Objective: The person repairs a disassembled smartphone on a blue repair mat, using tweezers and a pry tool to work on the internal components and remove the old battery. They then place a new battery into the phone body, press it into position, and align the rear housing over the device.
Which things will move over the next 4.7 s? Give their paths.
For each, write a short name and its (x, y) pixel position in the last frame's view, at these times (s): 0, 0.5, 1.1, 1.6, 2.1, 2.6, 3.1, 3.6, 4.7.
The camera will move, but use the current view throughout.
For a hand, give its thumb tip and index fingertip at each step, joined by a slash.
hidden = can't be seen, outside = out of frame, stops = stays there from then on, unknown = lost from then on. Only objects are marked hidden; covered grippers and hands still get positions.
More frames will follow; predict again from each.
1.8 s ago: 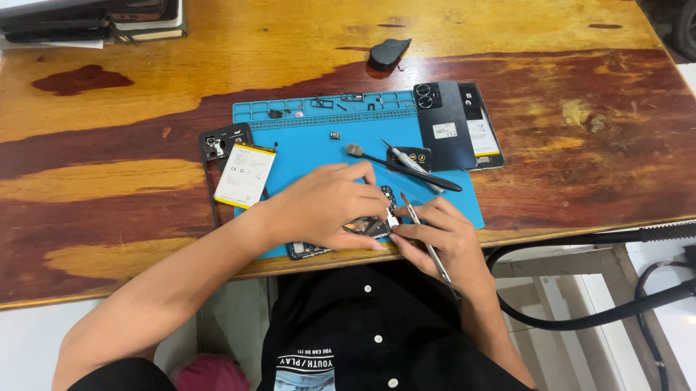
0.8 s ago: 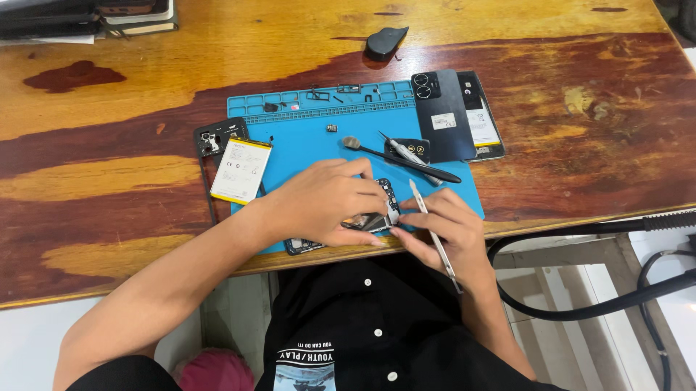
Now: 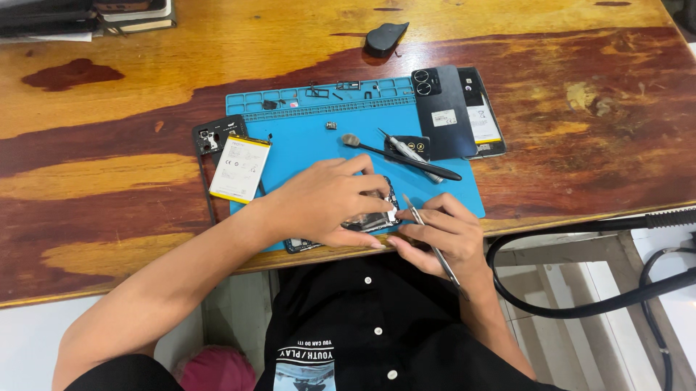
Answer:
slim metal pry tool: (435, 245) (453, 242) (443, 250) (439, 252) (434, 251) (435, 252) (434, 257) (430, 255) (427, 257)
left hand: (376, 253)/(387, 212) (374, 250)/(376, 218) (372, 247)/(381, 221) (371, 253)/(378, 222) (373, 251)/(387, 222) (373, 250)/(388, 221) (370, 250)/(385, 219) (368, 244)/(385, 190) (367, 249)/(377, 216)
right hand: (390, 238)/(402, 227) (420, 217)/(424, 221) (407, 229)/(412, 229) (401, 236)/(406, 231) (395, 235)/(402, 229) (394, 239)/(403, 230) (392, 248)/(402, 235) (388, 247)/(398, 234) (385, 248)/(394, 235)

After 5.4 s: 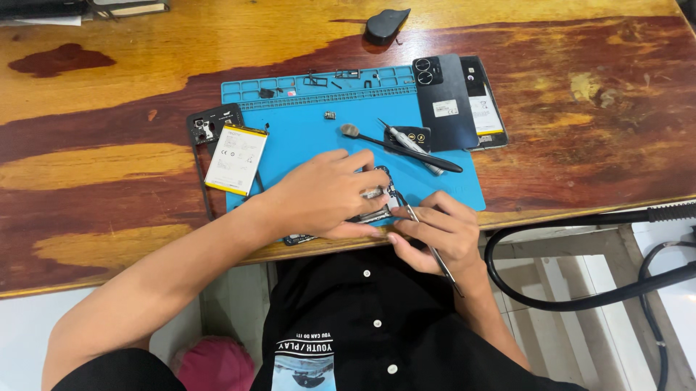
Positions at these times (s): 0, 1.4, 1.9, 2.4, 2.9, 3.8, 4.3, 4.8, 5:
left hand: (373, 237)/(376, 200) (374, 238)/(381, 210) (375, 241)/(382, 213) (372, 244)/(384, 214) (374, 247)/(384, 215) (369, 243)/(383, 212) (368, 246)/(379, 216) (369, 252)/(382, 216) (368, 244)/(380, 213)

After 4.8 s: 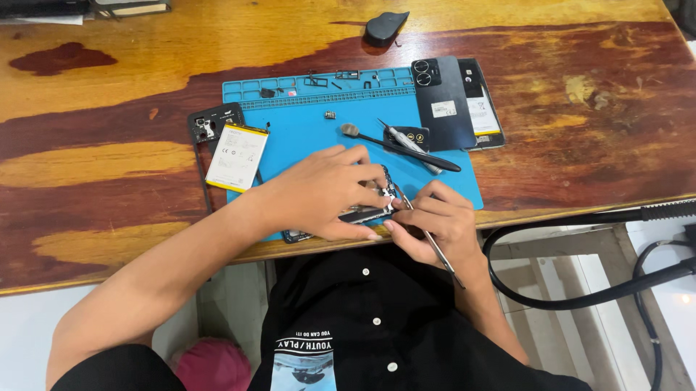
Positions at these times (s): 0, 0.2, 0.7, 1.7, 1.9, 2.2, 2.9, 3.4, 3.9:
slim metal pry tool: (430, 237) (429, 237) (432, 233) (418, 233) (409, 236) (435, 238) (427, 241) (437, 228) (439, 229)
left hand: (373, 243)/(386, 208) (372, 235)/(384, 205) (372, 234)/(381, 203) (371, 242)/(375, 204) (369, 246)/(365, 209) (378, 253)/(384, 209) (378, 245)/(384, 205) (383, 228)/(386, 191) (383, 221)/(387, 182)
right hand: (388, 221)/(395, 216) (389, 222)/(395, 214) (389, 221)/(401, 212) (376, 217)/(398, 220) (371, 220)/(397, 225) (392, 224)/(400, 221) (387, 220)/(400, 219) (397, 214)/(408, 213) (399, 213)/(408, 210)

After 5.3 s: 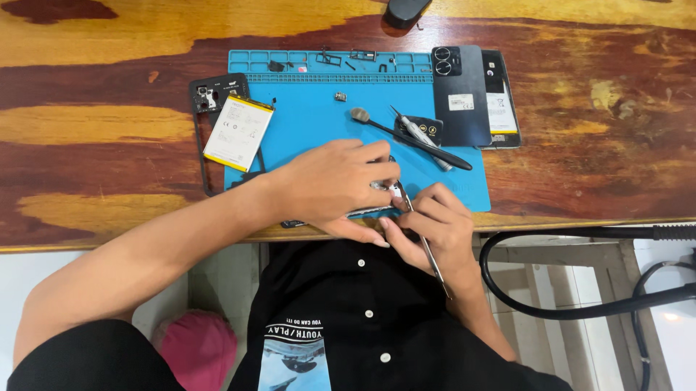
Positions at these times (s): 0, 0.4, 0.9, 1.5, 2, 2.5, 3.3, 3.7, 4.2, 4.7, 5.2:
slim metal pry tool: (425, 242) (434, 237) (437, 236) (450, 226) (433, 229) (429, 228) (443, 221) (441, 222) (438, 225) (447, 214) (443, 214)
left hand: (377, 246)/(376, 202) (378, 237)/(387, 197) (376, 237)/(390, 196) (374, 225)/(387, 193) (379, 230)/(395, 189) (372, 245)/(380, 195) (371, 221)/(384, 190) (371, 235)/(385, 196) (369, 233)/(384, 199) (300, 128)/(269, 98) (270, 148)/(221, 99)
right hand: (384, 218)/(397, 220) (393, 216)/(402, 214) (396, 213)/(404, 211) (408, 209)/(413, 206) (397, 205)/(404, 203) (399, 198)/(407, 209) (405, 196)/(406, 198) (405, 194)/(405, 196) (398, 199)/(405, 208) (402, 195)/(404, 198) (403, 198)/(404, 199)

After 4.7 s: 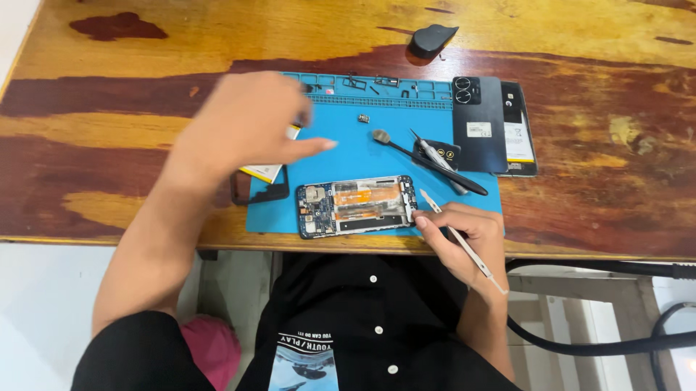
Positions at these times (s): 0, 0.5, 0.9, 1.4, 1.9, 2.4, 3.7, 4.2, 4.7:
slim metal pry tool: (462, 241) (458, 240) (454, 239) (458, 237) (465, 225) (445, 214) (430, 221) stops
white battery with yellow edges: (269, 157) (272, 151) (278, 170) (336, 151) (395, 188) (395, 185) (374, 197) (373, 206) (371, 210)
black phone housing frame: (257, 157) (257, 157) (257, 157) (267, 197) (252, 184) (268, 197) (226, 170) stops
left hand: (327, 150)/(300, 122) (295, 166)/(255, 119) (306, 167)/(276, 148) (341, 145)/(308, 132) (370, 225)/(355, 183) (293, 241)/(314, 180) (306, 283)/(332, 227) stops
right hand: (419, 219)/(420, 222) (419, 222)/(420, 223) (412, 232)/(416, 223) (418, 229)/(422, 219) (426, 190)/(427, 187) (416, 190)/(417, 182) (399, 198)/(395, 184) (398, 197)/(392, 188) (394, 197)/(388, 189)

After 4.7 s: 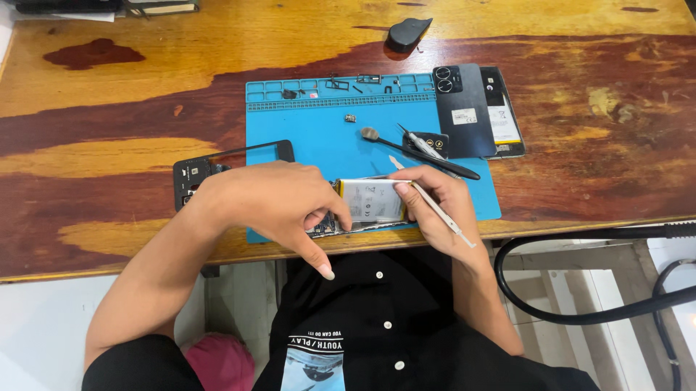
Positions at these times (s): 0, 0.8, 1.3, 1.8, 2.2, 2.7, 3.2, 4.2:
slim metal pry tool: (432, 202) (422, 187) (423, 191) (430, 192) (436, 190) (425, 190) (412, 195) (476, 201)
left hand: (323, 279)/(341, 227) (319, 249)/(331, 164) (337, 249)/(336, 183) (336, 244)/(342, 177) (314, 230)/(342, 183) (313, 233)/(333, 191) (328, 234)/(323, 179) (388, 259)/(405, 193)
right hand: (397, 185)/(390, 179) (396, 178)/(389, 172) (392, 182)/(389, 173) (396, 182)/(398, 177) (400, 182)/(404, 178) (386, 190)/(396, 176) (370, 209)/(384, 186) (449, 165)/(447, 164)

